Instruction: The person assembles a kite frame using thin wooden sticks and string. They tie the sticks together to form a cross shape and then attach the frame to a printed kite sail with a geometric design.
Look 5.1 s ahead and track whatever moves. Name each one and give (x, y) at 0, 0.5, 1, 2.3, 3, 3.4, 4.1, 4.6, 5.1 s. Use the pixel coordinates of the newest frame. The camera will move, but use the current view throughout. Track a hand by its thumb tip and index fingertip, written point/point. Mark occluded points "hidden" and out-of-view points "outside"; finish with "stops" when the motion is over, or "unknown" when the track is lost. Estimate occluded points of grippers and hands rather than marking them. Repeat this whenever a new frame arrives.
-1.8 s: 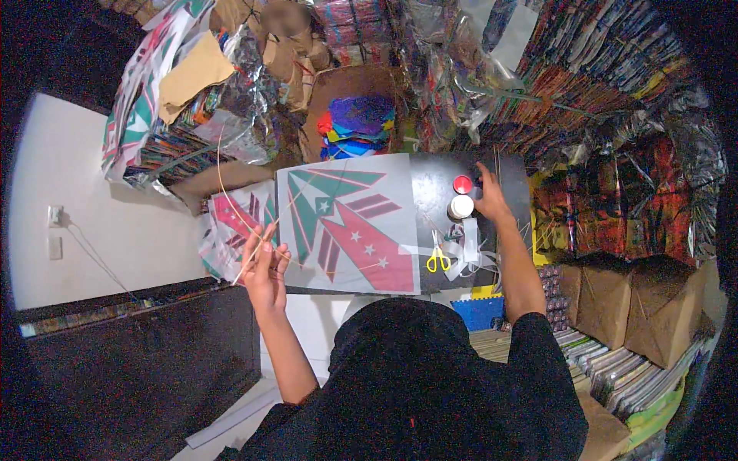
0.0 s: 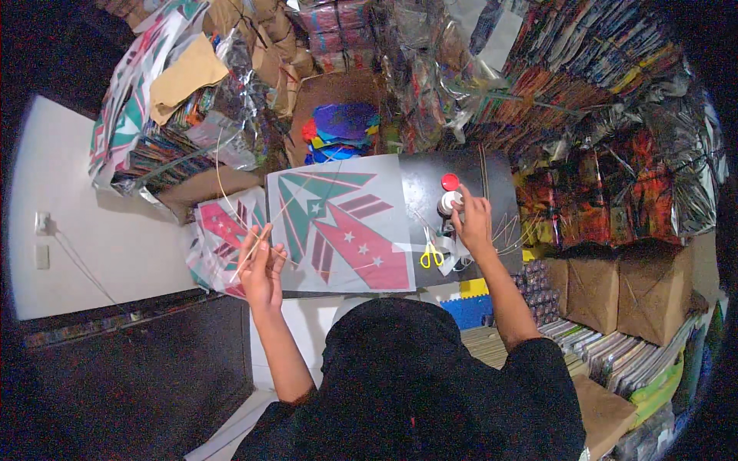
red jar lid: (450, 182) (450, 182) (450, 182) (456, 181) (456, 198) (454, 201) stops
left hand: (263, 244)/(255, 229) (259, 237)/(252, 222) (258, 242)/(251, 228) (254, 250)/(246, 237) (250, 244)/(244, 230) (245, 249)/(240, 234) (248, 249)/(242, 234) (253, 246)/(248, 231) (257, 246)/(253, 231)
right hand: (459, 211)/(463, 186) (456, 204)/(470, 178) (455, 202)/(468, 189) (461, 182)/(472, 166) (461, 210)/(465, 183) (456, 211)/(462, 186) (445, 204)/(459, 173) stops

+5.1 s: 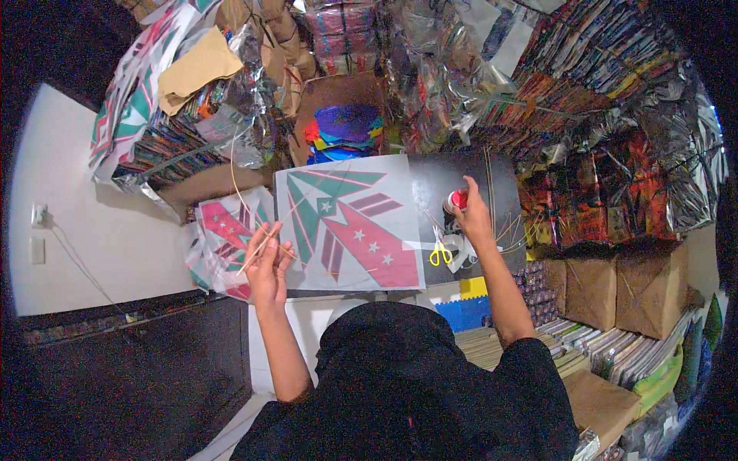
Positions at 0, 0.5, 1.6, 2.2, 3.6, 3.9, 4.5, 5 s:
thin wooden stick kite frame: (265, 239) (274, 230) (283, 217) (292, 204) (346, 168) (364, 167) (347, 165) (341, 184)
left hand: (271, 240)/(266, 226) (267, 237)/(270, 222) (243, 251)/(252, 237) (242, 226)/(255, 218) (318, 176)/(316, 179) (327, 172)/(326, 175) (298, 167)/(299, 163) (289, 180)/(285, 173)
right hand: (456, 208)/(467, 179) (451, 196)/(466, 175) (422, 175)/(437, 149) (430, 193)/(434, 161) (482, 197)/(496, 169) (490, 209)/(495, 181) (486, 208)/(501, 187) (480, 220)/(493, 199)

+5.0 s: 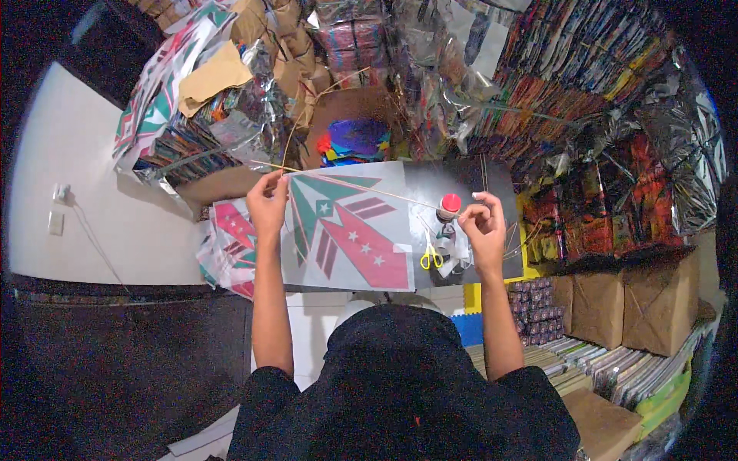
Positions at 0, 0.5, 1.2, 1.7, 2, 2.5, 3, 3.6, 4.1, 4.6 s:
thin wooden stick kite frame: (327, 181) (315, 201) (318, 207) (339, 205) (338, 203) (328, 215) stops
left hand: (284, 178)/(282, 172) (280, 189)/(278, 185) (284, 194)/(283, 190) (306, 195)/(304, 191) (305, 192)/(302, 190) (303, 200)/(300, 196) (311, 203)/(310, 200) (313, 205)/(313, 203) stops
right hand: (462, 218)/(474, 197) (427, 258)/(436, 239) (405, 258)/(421, 245) (429, 243)/(442, 231) (430, 247)/(443, 233) (411, 285)/(421, 271) (407, 291)/(420, 281) (407, 292)/(421, 283) (407, 287)/(419, 279) (409, 287)/(421, 276)

